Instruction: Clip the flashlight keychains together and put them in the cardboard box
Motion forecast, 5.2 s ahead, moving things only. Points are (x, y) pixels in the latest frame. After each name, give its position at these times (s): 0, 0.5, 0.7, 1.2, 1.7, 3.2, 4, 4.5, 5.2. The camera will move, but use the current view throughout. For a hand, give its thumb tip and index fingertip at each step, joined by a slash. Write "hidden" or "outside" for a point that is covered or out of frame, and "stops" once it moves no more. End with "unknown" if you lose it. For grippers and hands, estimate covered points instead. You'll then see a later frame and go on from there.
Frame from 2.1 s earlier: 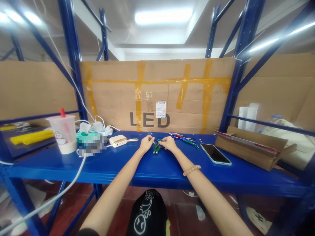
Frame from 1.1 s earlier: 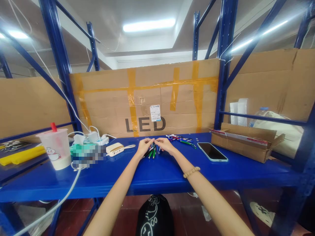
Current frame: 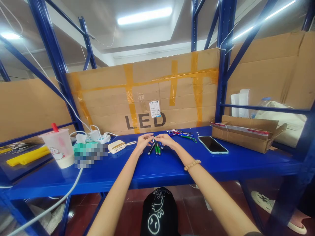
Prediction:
bunch of flashlight keychains: (155, 147) (157, 145) (157, 145) (155, 147) (156, 146) (147, 137) (154, 141) stops
left hand: (155, 136)/(154, 134) (155, 139)/(155, 138) (155, 139)/(155, 137) (156, 141)/(156, 138) (156, 138)/(154, 134) (142, 131)/(144, 128) (154, 140)/(156, 139) (152, 139)/(154, 138) (152, 138)/(153, 136)
right hand: (153, 138)/(154, 140) (155, 134)/(155, 136) (157, 133)/(157, 136) (156, 138)/(155, 139) (155, 138)/(155, 139) (163, 132)/(161, 128) (156, 137)/(153, 135) (156, 138)/(152, 134) (154, 139)/(153, 134)

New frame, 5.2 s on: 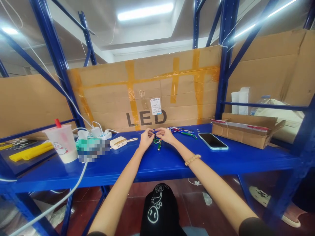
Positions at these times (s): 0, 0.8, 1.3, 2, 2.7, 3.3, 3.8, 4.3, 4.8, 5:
bunch of flashlight keychains: (154, 138) (151, 138) (146, 139) (149, 137) (154, 139) (156, 138) (157, 140) (155, 140) (149, 137) (151, 137)
left hand: (154, 135)/(155, 132) (149, 131)/(150, 130) (140, 128)/(141, 131) (146, 126)/(146, 129) (153, 128)/(153, 128) (153, 129)/(154, 129) (157, 130)/(156, 130) (153, 130)/(153, 131) (144, 128)/(145, 130) (146, 128)/(147, 130)
right hand: (156, 136)/(154, 131) (156, 136)/(157, 135) (158, 134)/(158, 135) (160, 124)/(160, 125) (155, 129)/(154, 129) (155, 128)/(155, 129) (155, 129)/(154, 128) (157, 128)/(157, 128) (162, 138)/(164, 138) (163, 141)/(164, 140)

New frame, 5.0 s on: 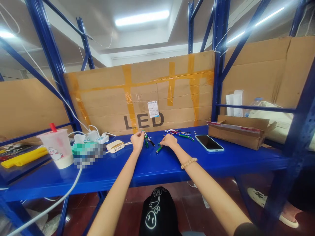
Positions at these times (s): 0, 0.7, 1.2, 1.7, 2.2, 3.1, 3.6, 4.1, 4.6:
bunch of flashlight keychains: (148, 140) (152, 139) stops
green flashlight keychain: (159, 149) (154, 141) (155, 146) hidden hidden hidden hidden hidden hidden
left hand: (143, 131)/(145, 133) (148, 130)/(148, 130) (151, 130)/(150, 130) (152, 130)/(152, 130) (154, 133)/(152, 129) (152, 131)/(152, 130) stops
right hand: (161, 144)/(161, 143) (152, 132)/(151, 131) stops

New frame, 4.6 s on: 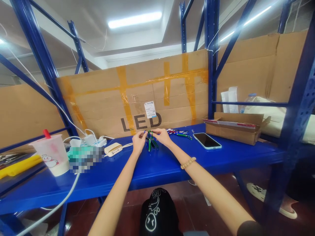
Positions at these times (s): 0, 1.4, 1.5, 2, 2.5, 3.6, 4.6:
right hand: (150, 134)/(148, 132) (152, 134)/(149, 132) (152, 133)/(150, 131) (151, 134)/(150, 131) (151, 134)/(150, 132) (151, 134)/(150, 133) (172, 138)/(176, 132)

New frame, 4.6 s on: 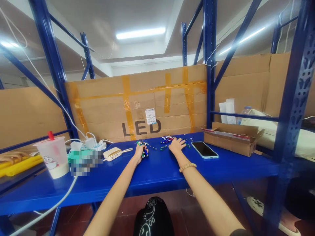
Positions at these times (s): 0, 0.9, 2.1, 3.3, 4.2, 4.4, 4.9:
left hand: (147, 144)/(144, 143) (143, 142)/(148, 143) (144, 142)/(147, 141) (150, 145)/(151, 144) (148, 143)/(150, 145) stops
right hand: (170, 145)/(175, 140) (160, 143)/(157, 142) (156, 144)/(153, 143) (150, 138)/(150, 139) (148, 142)/(148, 142) stops

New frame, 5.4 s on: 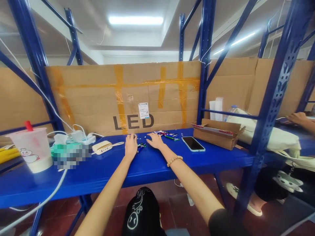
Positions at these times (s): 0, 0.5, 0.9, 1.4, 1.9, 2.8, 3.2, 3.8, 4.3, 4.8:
right hand: (148, 138)/(147, 134) (144, 139)/(144, 140) (146, 139)/(147, 140) (139, 132)/(138, 133) (138, 135)/(138, 135) (149, 126)/(147, 127) (145, 138)/(143, 139) (141, 125)/(140, 123) (141, 130)/(143, 129) (138, 134)/(141, 134)

